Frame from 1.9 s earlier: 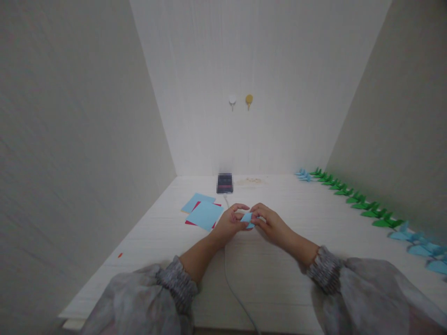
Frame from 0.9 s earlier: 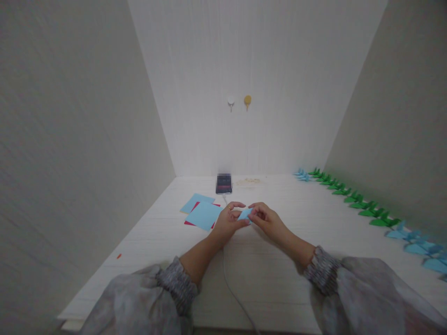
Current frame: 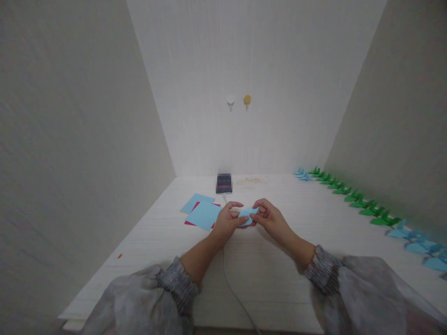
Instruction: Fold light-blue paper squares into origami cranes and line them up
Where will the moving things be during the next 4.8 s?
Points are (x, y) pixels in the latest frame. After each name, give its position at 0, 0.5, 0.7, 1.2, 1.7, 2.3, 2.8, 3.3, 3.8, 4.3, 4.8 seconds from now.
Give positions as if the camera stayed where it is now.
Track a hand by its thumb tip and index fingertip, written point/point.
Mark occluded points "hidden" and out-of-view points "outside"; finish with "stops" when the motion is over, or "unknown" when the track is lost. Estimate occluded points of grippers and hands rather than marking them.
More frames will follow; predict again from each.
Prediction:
left hand: (250, 218)/(243, 207) (250, 219)/(240, 208) (249, 221)/(241, 208) (250, 227)/(243, 208) (249, 221)/(242, 209) (249, 219)/(245, 214) (248, 220)/(245, 215) (248, 220)/(245, 216) stops
right hand: (251, 215)/(255, 210) (249, 220)/(250, 208) (251, 221)/(250, 208) (255, 218)/(253, 203) (252, 218)/(249, 209) (251, 218)/(250, 216) (251, 220)/(251, 216) (250, 220)/(251, 218) (250, 220)/(251, 218) (250, 220)/(251, 219) (251, 221)/(253, 222)

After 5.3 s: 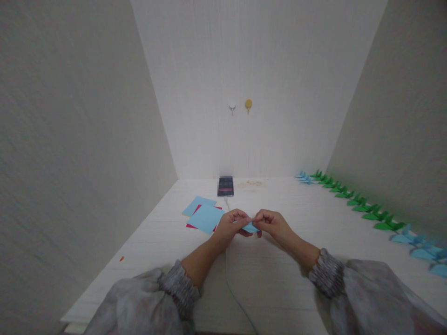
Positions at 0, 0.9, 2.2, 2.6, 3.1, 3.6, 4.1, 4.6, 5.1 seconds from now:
left hand: (250, 219)/(248, 219) (249, 218)/(246, 212) (253, 224)/(246, 212) (249, 220)/(246, 217) (253, 228)/(250, 218) (251, 223)/(249, 218) (247, 217)/(249, 219) (246, 217)/(247, 220) (249, 223)/(247, 220)
right hand: (254, 223)/(256, 225) (255, 219)/(254, 220) (253, 220)/(254, 216) (251, 225)/(251, 216) (253, 224)/(255, 220) (253, 225)/(253, 218) (252, 224)/(252, 221) (252, 226)/(253, 228) (253, 228)/(255, 227)

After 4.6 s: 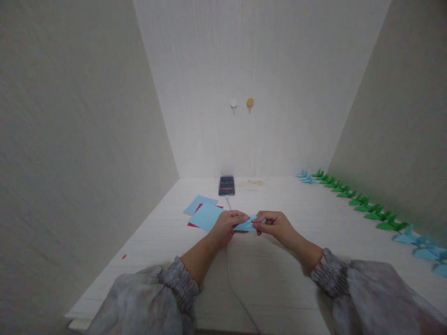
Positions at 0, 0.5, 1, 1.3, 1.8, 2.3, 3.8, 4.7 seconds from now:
left hand: (248, 216)/(248, 219) (251, 222)/(249, 219) (252, 222)/(249, 219) (252, 224)/(250, 220) (252, 224)/(250, 220) (254, 228)/(246, 217) (253, 224)/(246, 210) (253, 224)/(249, 218)
right hand: (254, 225)/(255, 227) (255, 227)/(256, 226) (257, 227)/(254, 214) (256, 227)/(253, 217) (253, 224)/(253, 218) (254, 223)/(253, 218) (254, 217)/(253, 220) (257, 218)/(256, 218)

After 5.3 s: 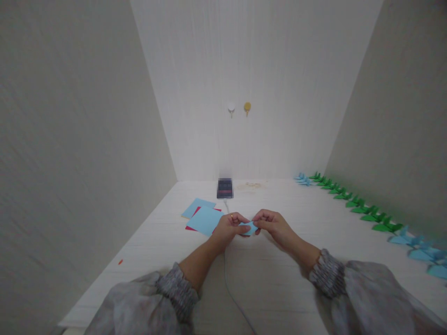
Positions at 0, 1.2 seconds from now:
left hand: (251, 228)/(248, 223) (251, 229)/(243, 213)

